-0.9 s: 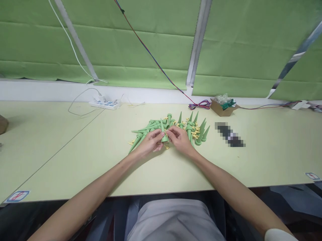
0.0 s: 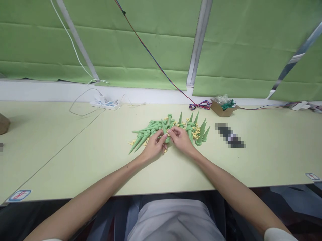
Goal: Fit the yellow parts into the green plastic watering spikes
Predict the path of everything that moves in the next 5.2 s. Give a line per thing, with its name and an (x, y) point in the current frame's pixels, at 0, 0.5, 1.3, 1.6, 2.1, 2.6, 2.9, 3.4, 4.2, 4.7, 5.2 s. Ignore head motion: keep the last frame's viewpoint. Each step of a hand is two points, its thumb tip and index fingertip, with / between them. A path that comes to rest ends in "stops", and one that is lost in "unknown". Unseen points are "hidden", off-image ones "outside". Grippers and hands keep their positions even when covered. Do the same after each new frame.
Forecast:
green plastic watering spike: (166, 134) (164, 134) (164, 133) (164, 134) (163, 139) (163, 142) (163, 142) stops
left hand: (170, 134)/(165, 141) (166, 131)/(165, 139) (167, 133)/(165, 142) (167, 132)/(166, 141) (165, 139)/(162, 142) (162, 140)/(162, 143) (163, 136)/(160, 142) (149, 128)/(149, 132) (150, 128)/(150, 131) (150, 128)/(150, 131) (164, 136)/(162, 141)
right hand: (167, 129)/(171, 136) (162, 136)/(168, 139) (162, 138)/(167, 143) (161, 137)/(167, 141) (169, 128)/(173, 137) (167, 136)/(169, 142) (168, 135)/(169, 140) (170, 137)/(170, 140) (165, 149)/(168, 150) (169, 150)/(169, 151) (171, 149)/(172, 150)

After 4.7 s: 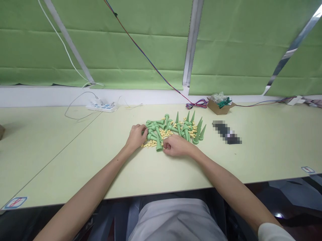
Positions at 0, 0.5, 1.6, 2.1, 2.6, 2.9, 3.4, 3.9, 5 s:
green plastic watering spike: (159, 143) (160, 144) (150, 132) (149, 131) (153, 134) (152, 135) (153, 132) (153, 132) (155, 131)
left hand: (147, 129)/(148, 132) (162, 136)/(160, 141) (157, 131)/(156, 131) (158, 129)/(151, 122) (158, 126)/(156, 133) (157, 125)/(153, 132) (160, 127)/(157, 133) (160, 127)/(157, 133) (163, 130)/(160, 135)
right hand: (167, 150)/(167, 151) (169, 149)/(170, 150) (168, 135)/(167, 137) (167, 133)/(166, 134) (166, 133)/(166, 133) (166, 132)/(165, 134) (166, 132)/(165, 133) (164, 134)/(163, 135) (163, 135)/(161, 136)

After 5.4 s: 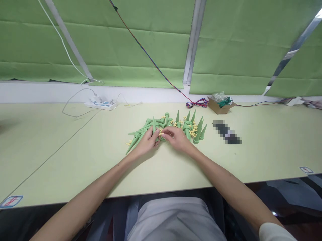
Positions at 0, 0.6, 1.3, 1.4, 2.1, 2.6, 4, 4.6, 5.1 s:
right hand: (162, 134)/(161, 136) (162, 131)/(168, 141) (162, 133)/(168, 141) (161, 133)/(168, 142) (162, 133)/(167, 140) (161, 134)/(163, 135) (162, 133)/(166, 138) (162, 132)/(166, 138) (162, 133)/(168, 140)

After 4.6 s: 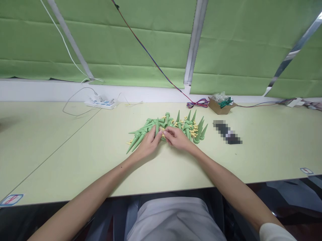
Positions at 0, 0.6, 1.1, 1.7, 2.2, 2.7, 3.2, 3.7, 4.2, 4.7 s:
green plastic watering spike: (157, 130) (158, 130) (157, 130) (157, 130) (160, 131) (161, 131) (163, 132) (163, 135) (163, 136) (178, 137)
left hand: (162, 131)/(157, 136) (162, 131)/(158, 137) (162, 132)/(158, 137) (162, 131)/(157, 137) (162, 134)/(158, 139) (163, 135)/(160, 139) (164, 136)/(160, 140) (165, 137)/(165, 140) (167, 137)/(166, 139) (165, 139)/(165, 135)
right hand: (163, 132)/(166, 138) (163, 133)/(169, 140) (163, 132)/(168, 139) (163, 132)/(168, 139) (161, 132)/(170, 140) (160, 132)/(169, 138) (161, 132)/(172, 138) (165, 127)/(166, 132) (165, 128)/(167, 131) (176, 119)/(175, 123)

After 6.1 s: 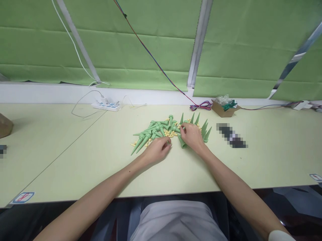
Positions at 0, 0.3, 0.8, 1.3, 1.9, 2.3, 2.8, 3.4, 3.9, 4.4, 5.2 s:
green plastic watering spike: (171, 122) (171, 122) (171, 122) (171, 122) (169, 123) (170, 124) (163, 122) (163, 122) (163, 124) (163, 126) (166, 142)
left hand: (170, 145)/(170, 148) (170, 146)/(169, 151) (170, 147)/(169, 153) (170, 147)/(168, 153) (170, 147)/(169, 153) (170, 147)/(169, 153) (170, 148)/(168, 153) (170, 148)/(169, 153) (170, 148)/(168, 154) (169, 142)/(169, 146) (170, 135)/(168, 133)
right hand: (182, 128)/(180, 130) (174, 129)/(173, 126) (177, 122)/(175, 122) (176, 120)/(173, 118) (171, 123)/(169, 120) (169, 119)/(168, 118) (166, 124)/(164, 122) (168, 124)/(166, 121) (166, 126)/(164, 124) (164, 129)/(162, 126) (170, 137)/(161, 131)

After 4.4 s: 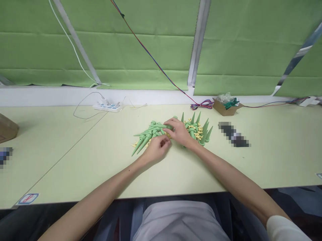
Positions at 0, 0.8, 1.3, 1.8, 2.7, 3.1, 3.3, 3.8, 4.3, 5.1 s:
green plastic watering spike: (164, 127) (167, 142) (169, 145) (169, 149) stops
left hand: (170, 142)/(170, 146) (170, 135)/(168, 133) (172, 139)/(168, 133) (172, 145)/(170, 143) (168, 142)/(169, 142) (168, 138)/(168, 139) (164, 135)/(164, 137) (163, 137)/(164, 139) (164, 137)/(165, 140) (162, 130)/(158, 138)
right hand: (165, 129)/(163, 126) (171, 137)/(162, 131) (172, 138)/(163, 133) (176, 133)/(172, 135) (173, 137)/(171, 137) (173, 137)/(171, 138) (174, 137)/(172, 139) (174, 136)/(172, 139) (175, 135)/(172, 138) (167, 134)/(163, 136)

